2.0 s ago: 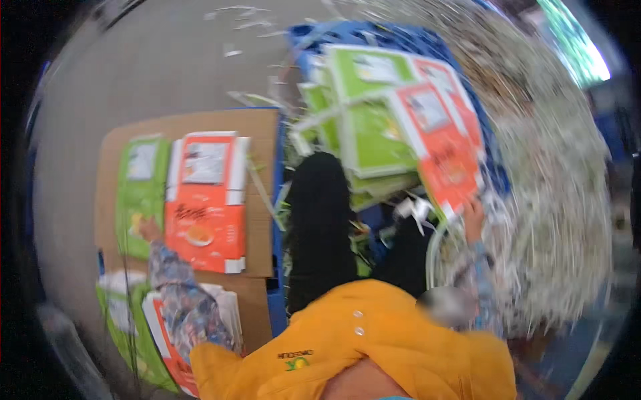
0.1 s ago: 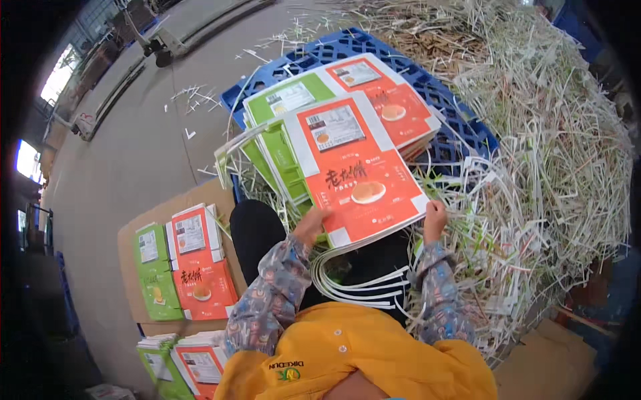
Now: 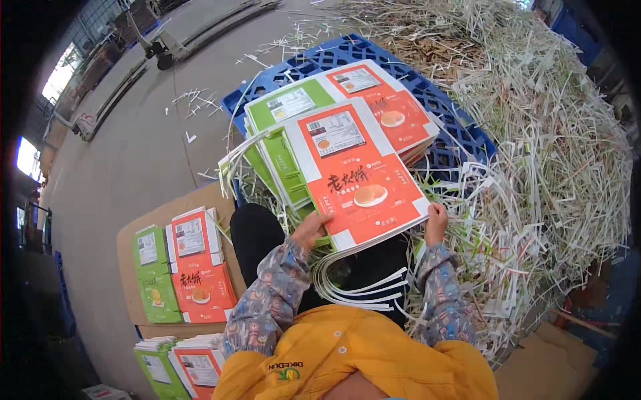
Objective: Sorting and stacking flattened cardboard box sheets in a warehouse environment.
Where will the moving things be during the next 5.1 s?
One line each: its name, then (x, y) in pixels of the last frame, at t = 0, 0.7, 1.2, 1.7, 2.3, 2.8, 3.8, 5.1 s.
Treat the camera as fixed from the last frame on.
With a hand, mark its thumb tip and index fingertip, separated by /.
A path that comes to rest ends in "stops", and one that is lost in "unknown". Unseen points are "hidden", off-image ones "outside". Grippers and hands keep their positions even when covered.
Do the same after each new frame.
bundle of orange box sheets: (355, 172) (356, 162) (357, 161) (361, 161) (349, 156) (337, 153) (344, 162) (371, 166)
bunch of curled white trim strips: (330, 284) (341, 276) (336, 274) (335, 271) (355, 268) (400, 252) hidden hidden
bunch of long white trim strips: (240, 148) (250, 152) (254, 159) (256, 157) (250, 158) (243, 153) (242, 161) (253, 188)
left hand: (333, 212)/(336, 206) (348, 204)/(350, 201) (353, 202)/(354, 200) (348, 197)/(350, 191) (363, 195)/(362, 192) (347, 190)/(345, 187) (346, 203)/(348, 200) (336, 204)/(332, 212)
right hand: (431, 205)/(431, 203) (403, 208)/(392, 213) (401, 209)/(391, 211) (401, 207)/(391, 210) (372, 226)/(366, 225) (391, 234)/(385, 237) (387, 195)/(380, 193) (432, 193)/(430, 187)

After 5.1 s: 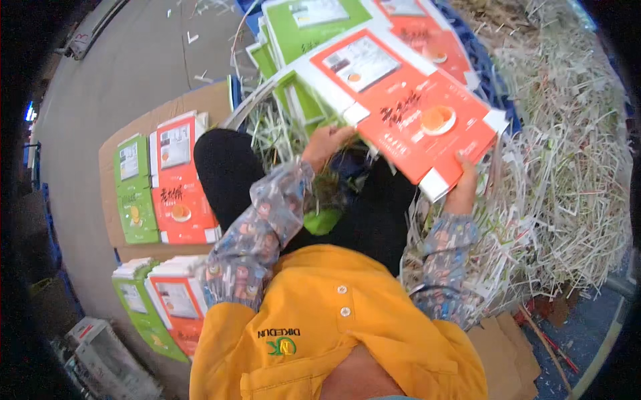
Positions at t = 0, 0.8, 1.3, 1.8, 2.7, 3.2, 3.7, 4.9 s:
bundle of orange box sheets: (401, 102) (405, 97) (406, 105) (380, 112) (339, 121) (337, 120) (341, 123) (337, 128)
bunch of long white trim strips: (255, 98) (250, 104) hidden hidden (242, 70) (245, 68) (254, 61) (241, 47)
left hand: (349, 132)/(343, 140) (297, 95)/(280, 77) (296, 93)/(294, 78) outside (318, 153)/(317, 144) (315, 151)/(316, 141) (302, 152)/(307, 142) (286, 153)/(290, 142)
right hand: (460, 155)/(457, 146) (471, 151)/(467, 142) (481, 161)/(475, 151) (439, 174)/(437, 160) (430, 160)/(440, 158) (431, 160)/(427, 157) (459, 134)/(456, 137) (397, 103)/(389, 104)

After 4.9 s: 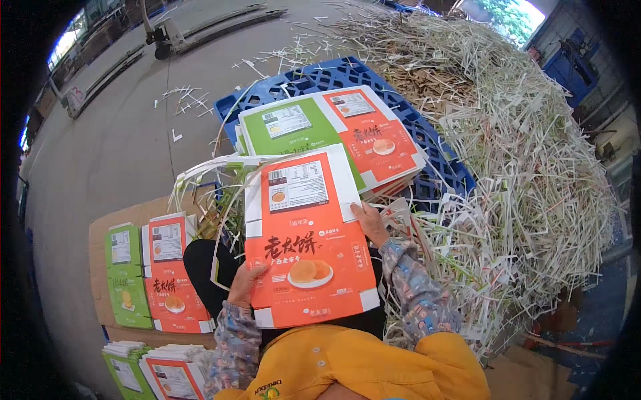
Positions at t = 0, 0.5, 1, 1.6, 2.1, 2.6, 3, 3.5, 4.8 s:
bundle of orange box sheets: (306, 238) (248, 232) (179, 215) (264, 146) (304, 158) (270, 162) (251, 161) (306, 163) (162, 230)
bunch of long white trim strips: (215, 168) (391, 161) (432, 169) (479, 206) hidden hidden hidden hidden hidden
left hand: (265, 265)/(267, 254) (184, 247)/(190, 229) (108, 249)/(115, 231) (203, 148)/(218, 127) (263, 161)/(264, 154) (198, 167)/(202, 155) (182, 173)/(182, 162) (265, 158)/(265, 147) (162, 300)/(159, 296)
right hand: (354, 205)/(348, 207) (425, 165)/(426, 162) (543, 168)/(542, 164) (542, 206)/(543, 199) (399, 163)/(407, 151) (375, 197)/(376, 190) (443, 243)/(447, 236) (387, 163)/(395, 142) (117, 221)/(104, 216)

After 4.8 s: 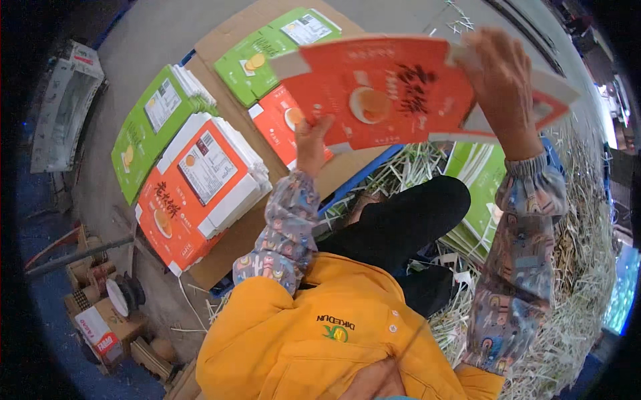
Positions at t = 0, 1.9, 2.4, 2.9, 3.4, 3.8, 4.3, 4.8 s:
bundle of orange box sheets: (416, 92) (330, 109) stops
bundle of green and orange printed sheets: (514, 214) (514, 214) (514, 214) (514, 201) stops
left hand: (330, 116)/(328, 109) (448, 207)/(448, 196) (447, 204)/(444, 190) (451, 200)/(453, 195) (458, 198)/(463, 196) (441, 205)/(444, 202) (451, 204)/(452, 201) (466, 202)/(465, 205)
right hand: (469, 59)/(470, 40) (401, 352)/(405, 350) (453, 331)/(458, 327) (465, 232)/(458, 230) (473, 227)/(466, 223) (475, 226)/(473, 224) (471, 229)/(467, 229) (481, 225)/(476, 218)

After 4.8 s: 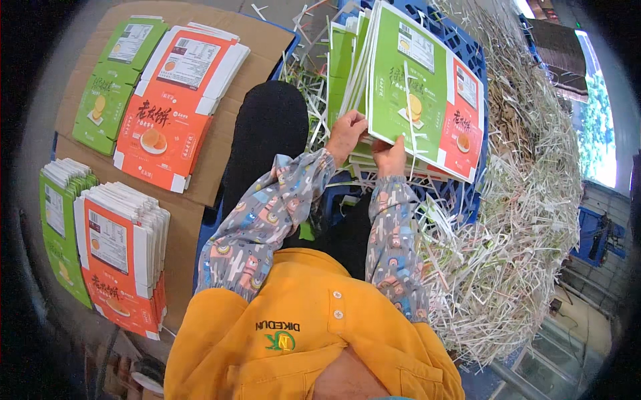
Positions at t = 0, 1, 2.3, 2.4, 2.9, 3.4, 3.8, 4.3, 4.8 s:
bundle of green and orange printed sheets: (427, 95) (423, 120) (420, 136) (420, 133) (432, 137) (453, 153) (457, 154) (449, 159) (446, 159)
white and green edge trim strips: hidden (347, 104) (330, 155) (329, 153) (344, 135) (348, 122) (352, 116) (353, 115) (344, 118)
left hand: (366, 122)/(366, 125) (373, 144)/(368, 143) (342, 61)/(330, 50) (337, 58)/(325, 53) (353, 146)/(349, 144) (362, 169)/(359, 156) (372, 160)/(370, 147) (372, 163)/(370, 149) (366, 170)/(363, 157)
right hand: (400, 135)/(391, 129) (386, 174)/(375, 164) (405, 207)/(399, 202) (406, 206)/(399, 201) (416, 203)/(413, 194) (407, 200)/(398, 192) (409, 205)/(402, 209) (413, 215)/(402, 214) (437, 192)/(430, 190)

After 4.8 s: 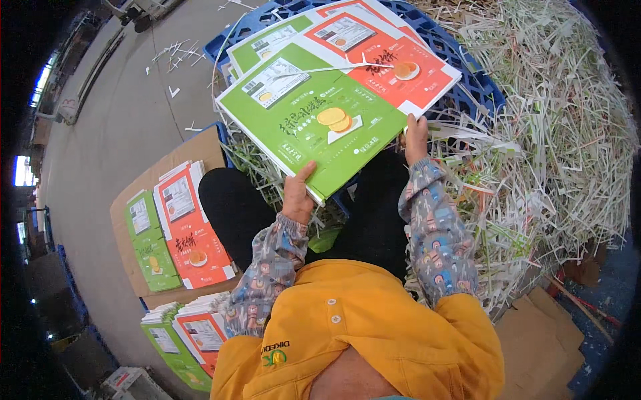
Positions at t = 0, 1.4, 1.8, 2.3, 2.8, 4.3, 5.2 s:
white and green edge trim strips: (262, 150) (293, 168) (288, 162) (284, 160) (280, 157) (251, 159) hidden
left hand: (314, 164)/(311, 155) (321, 212)/(321, 210) (350, 199)/(302, 169) (345, 192)/(311, 165) (348, 187)/(311, 165) (219, 180)/(221, 174) (346, 194)/(348, 191)
right hand: (412, 114)/(408, 119) (370, 138)/(367, 134) (366, 136)/(363, 133) (362, 138)/(360, 135) (361, 140)/(359, 137) (392, 132)/(388, 128) (388, 141)/(384, 138)

